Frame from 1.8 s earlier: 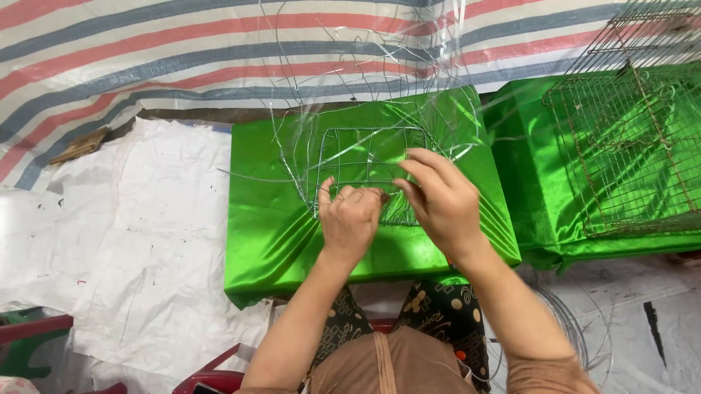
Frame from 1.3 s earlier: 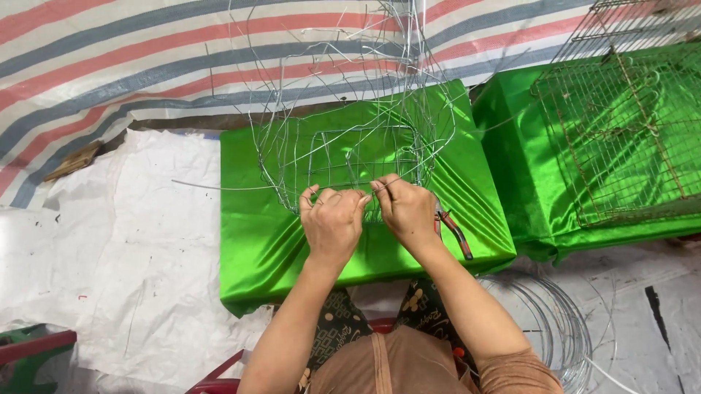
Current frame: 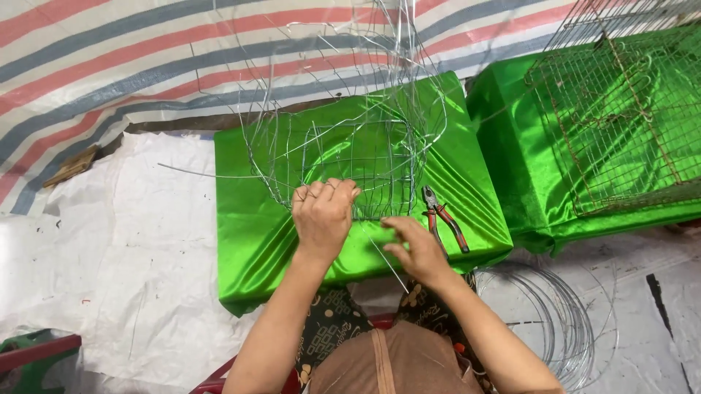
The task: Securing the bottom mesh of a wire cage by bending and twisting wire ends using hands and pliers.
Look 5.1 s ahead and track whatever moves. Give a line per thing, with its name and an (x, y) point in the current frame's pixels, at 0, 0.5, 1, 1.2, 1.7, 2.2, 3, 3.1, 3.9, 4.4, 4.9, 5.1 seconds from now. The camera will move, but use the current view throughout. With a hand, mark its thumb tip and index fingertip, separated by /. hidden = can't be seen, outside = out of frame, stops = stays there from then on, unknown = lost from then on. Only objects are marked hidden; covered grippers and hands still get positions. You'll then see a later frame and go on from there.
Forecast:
unfinished silver wire cage: (353, 142) (351, 142) (343, 145) (343, 140) (345, 143) (351, 149) (362, 156) (362, 158) (381, 145) (346, 156) (344, 152) (341, 150)
left hand: (358, 187)/(350, 187) (365, 192)/(359, 197) (358, 202)/(358, 196) (358, 204)/(360, 200) (361, 196)/(356, 189) (351, 204)/(353, 208) (353, 165)/(355, 152) (354, 169)/(357, 157) (338, 228)/(347, 214) (311, 238)/(277, 223) (327, 221)/(309, 204) (324, 215)/(312, 202)
right hand: (381, 247)/(381, 224) (400, 246)/(377, 270) (415, 225)/(390, 261) (388, 186)/(384, 237) (328, 201)/(327, 175) (340, 178)/(344, 173) (427, 235)/(445, 223) (430, 233)/(446, 225) (445, 234)/(452, 227) (412, 226)/(418, 210) (372, 214)/(384, 199) (362, 210)/(376, 195)

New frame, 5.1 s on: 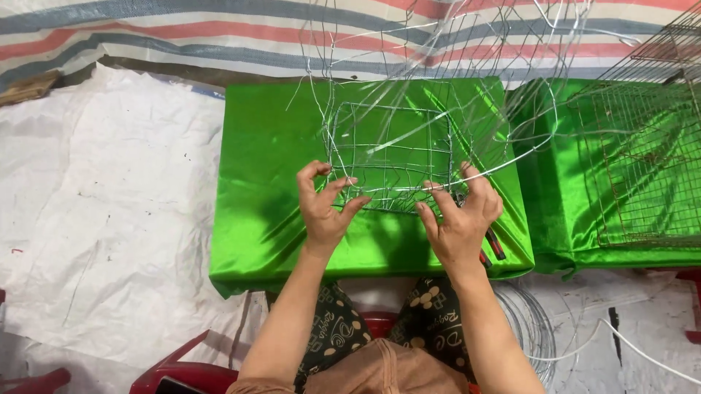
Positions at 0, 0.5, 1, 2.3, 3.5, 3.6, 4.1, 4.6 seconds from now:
unfinished silver wire cage: (400, 131) (396, 131) (405, 131) (405, 130) (411, 124) (411, 121) stops
left hand: (367, 200)/(351, 183) (354, 175)/(337, 175) (386, 206)/(385, 194) (403, 177)/(403, 161) (320, 154)/(277, 92) (324, 148)/(290, 88) (337, 117)/(301, 85) (325, 135)/(290, 108)
right hand: (417, 202)/(430, 189) (407, 180)/(415, 185) (408, 192)/(406, 183) (407, 180)/(426, 177) (626, 151)/(622, 123) (653, 129)/(649, 102) (557, 101)/(573, 75) (560, 106)/(554, 87)

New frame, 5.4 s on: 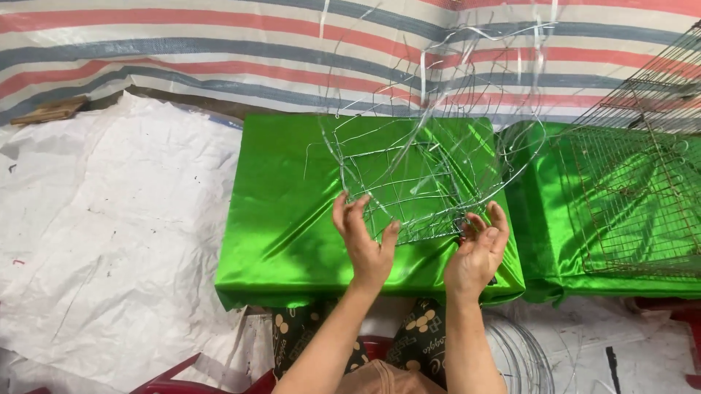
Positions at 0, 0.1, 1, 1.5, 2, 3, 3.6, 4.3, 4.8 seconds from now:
unfinished silver wire cage: (411, 159) (414, 159) (421, 157) (381, 170) (387, 171) (389, 175) (392, 178) (390, 174) (390, 171)
left hand: (399, 220)/(370, 198) (398, 231)/(365, 209) (376, 190)/(375, 167) (398, 260)/(404, 240) (348, 260)/(350, 245) (357, 268)/(357, 251) (365, 253)/(364, 250) (379, 265)/(379, 245) (379, 258)/(373, 240)
right hand: (495, 230)/(496, 207) (490, 220)/(497, 202) (460, 195)/(473, 200) (471, 168)/(489, 159) (468, 173)/(472, 153) (410, 261)/(410, 245) (418, 279)/(435, 259) (425, 260)/(430, 250) (419, 262)/(423, 251)

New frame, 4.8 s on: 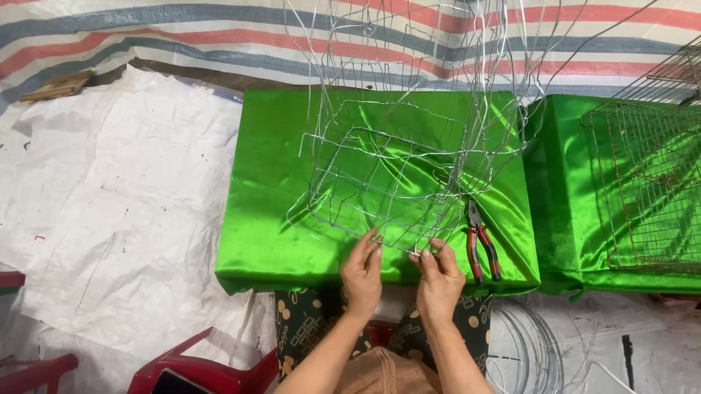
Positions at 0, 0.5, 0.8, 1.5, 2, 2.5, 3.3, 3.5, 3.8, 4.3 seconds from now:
left hand: (381, 250)/(374, 231) (355, 238)/(364, 236) (367, 240)/(373, 238) (369, 242)/(371, 241) (370, 249)/(370, 238) (378, 262)/(374, 242) (390, 264)/(394, 233) (391, 280)/(393, 232) (383, 285)/(396, 233) (438, 259)/(425, 235)
right hand: (424, 254)/(429, 243) (419, 257)/(424, 247) (413, 258)/(419, 245) (419, 262)/(423, 247) (413, 269)/(416, 260) (412, 265)/(417, 264) (399, 256)/(405, 262) (405, 255)/(409, 267) (407, 250)/(409, 269) (402, 256)/(408, 271)

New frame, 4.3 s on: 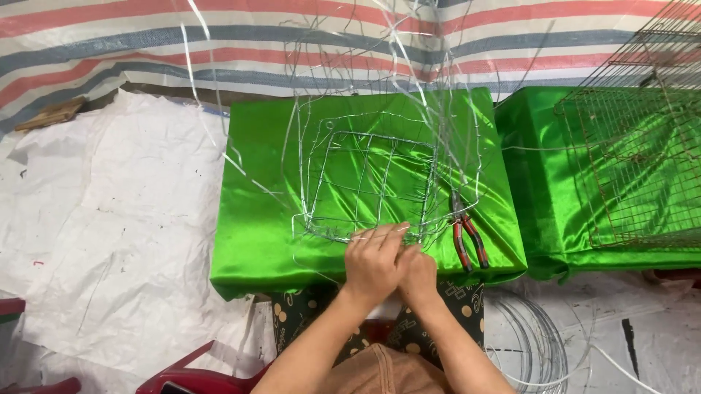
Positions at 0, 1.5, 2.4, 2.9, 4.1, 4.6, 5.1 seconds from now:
left hand: (421, 247)/(407, 226) (402, 228)/(406, 218) (400, 226)/(418, 193) (390, 219)/(385, 188) (382, 267)/(380, 249) (399, 241)/(400, 236) (398, 233)/(399, 239)
right hand: (392, 251)/(399, 265) (417, 248)/(428, 234) (398, 239)/(395, 227) (387, 241)/(379, 233) (403, 229)/(406, 213) (397, 235)/(410, 214) (400, 232)/(412, 242)

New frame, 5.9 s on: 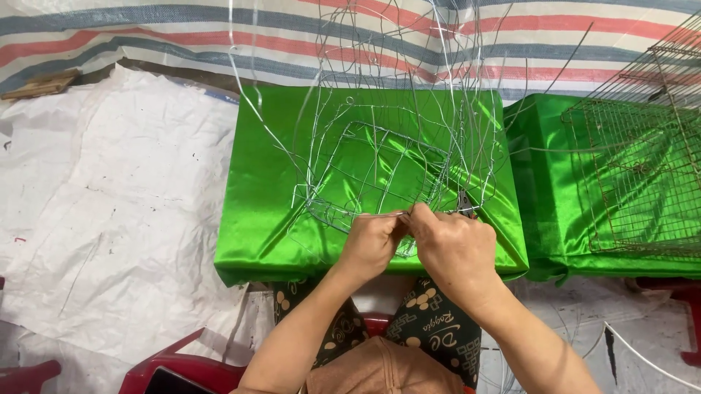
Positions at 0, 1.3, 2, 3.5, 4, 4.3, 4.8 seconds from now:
left hand: (410, 224)/(407, 243) (359, 234)/(359, 234) (347, 227)/(344, 222) (349, 231)/(357, 217) (351, 227)/(358, 219) (361, 234)/(361, 221) (369, 235)/(369, 221)
right hand: (413, 221)/(427, 232) (381, 270)/(380, 261) (400, 245)/(388, 244) (397, 243)/(385, 242) (396, 246)/(385, 245) (398, 248)/(387, 247) (396, 268)/(390, 261)

